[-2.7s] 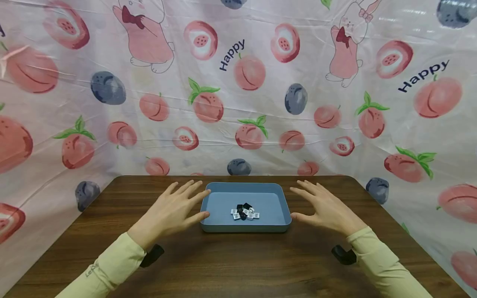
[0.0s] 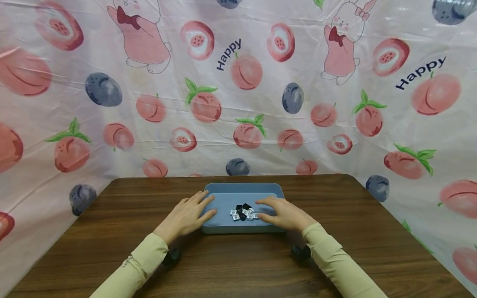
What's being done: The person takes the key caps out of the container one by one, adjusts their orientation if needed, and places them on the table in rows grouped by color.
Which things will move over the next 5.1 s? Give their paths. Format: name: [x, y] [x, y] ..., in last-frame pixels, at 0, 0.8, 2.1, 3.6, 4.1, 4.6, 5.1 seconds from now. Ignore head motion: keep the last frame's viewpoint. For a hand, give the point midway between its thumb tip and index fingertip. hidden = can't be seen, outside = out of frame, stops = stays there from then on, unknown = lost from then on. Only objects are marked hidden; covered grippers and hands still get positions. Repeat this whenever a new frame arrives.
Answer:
white keycap: [255, 216] [256, 216] [262, 212] [222, 230] [216, 241] [214, 246] [214, 246]
right hand: [248, 209] [243, 215] [250, 213] [213, 229] [206, 241] [204, 245] [204, 245]

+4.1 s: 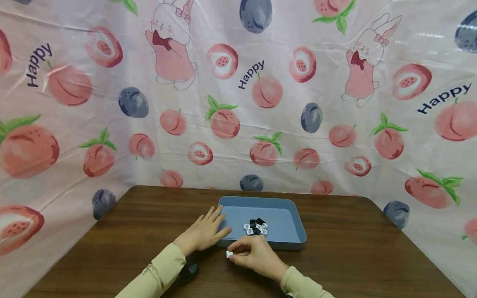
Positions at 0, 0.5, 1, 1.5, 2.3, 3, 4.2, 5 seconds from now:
white keycap: [263, 232] [263, 232] [263, 232] [263, 232] [263, 232] [263, 232] [269, 225] [255, 225]
right hand: [219, 253] [218, 257] [217, 258] [216, 258] [216, 253] [257, 221] [256, 223] [245, 223]

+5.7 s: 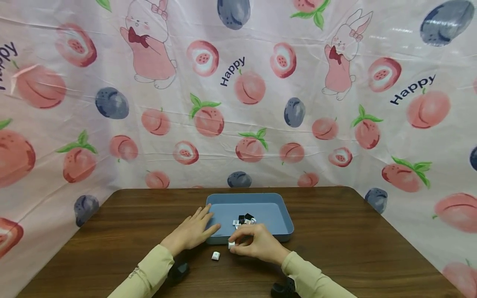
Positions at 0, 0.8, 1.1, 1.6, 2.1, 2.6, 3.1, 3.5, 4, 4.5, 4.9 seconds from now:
white keycap: [253, 220] [253, 220] [253, 220] [253, 220] [253, 220] [253, 220] [253, 222] [252, 224] [253, 228] stops
right hand: [223, 243] [220, 251] [219, 252] [219, 253] [229, 233] [243, 221] [242, 221] [243, 223] [244, 225] [240, 227] [242, 231]

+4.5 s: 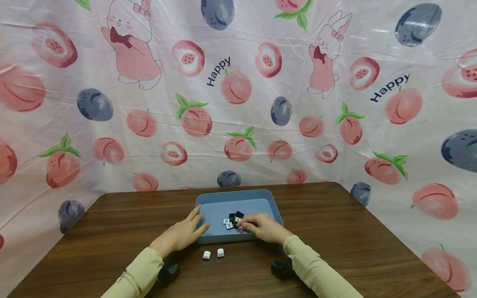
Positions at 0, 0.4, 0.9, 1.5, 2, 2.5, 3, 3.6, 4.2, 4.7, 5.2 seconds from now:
white keycap: [241, 228] [243, 228] [248, 224] [250, 216] [250, 216] [244, 216] [238, 226] [233, 243] [233, 250] stops
right hand: [231, 225] [233, 229] [236, 227] [238, 217] [238, 216] [232, 218] [225, 229] [223, 243] [223, 249] [223, 248] [227, 224]

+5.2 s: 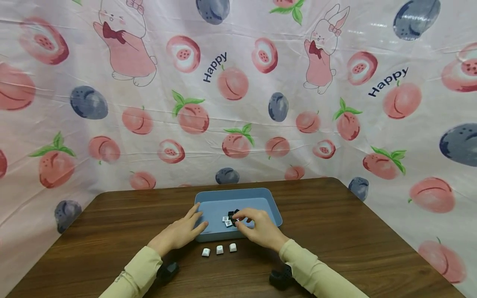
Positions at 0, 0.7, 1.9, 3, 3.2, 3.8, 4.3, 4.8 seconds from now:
white keycap: [239, 218] [241, 219] [247, 217] [248, 209] [246, 208] [243, 216] [245, 231] [244, 240]
right hand: [225, 222] [227, 217] [230, 221] [234, 210] [234, 209] [235, 219] [238, 233] [237, 242]

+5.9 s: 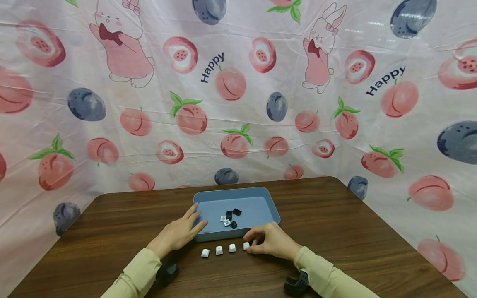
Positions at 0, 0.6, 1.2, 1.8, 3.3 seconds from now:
white keycap: [227, 223] [227, 223] [227, 223] [226, 222] [245, 207]
right hand: [237, 245] [233, 226] [224, 217] [219, 219] [234, 213]

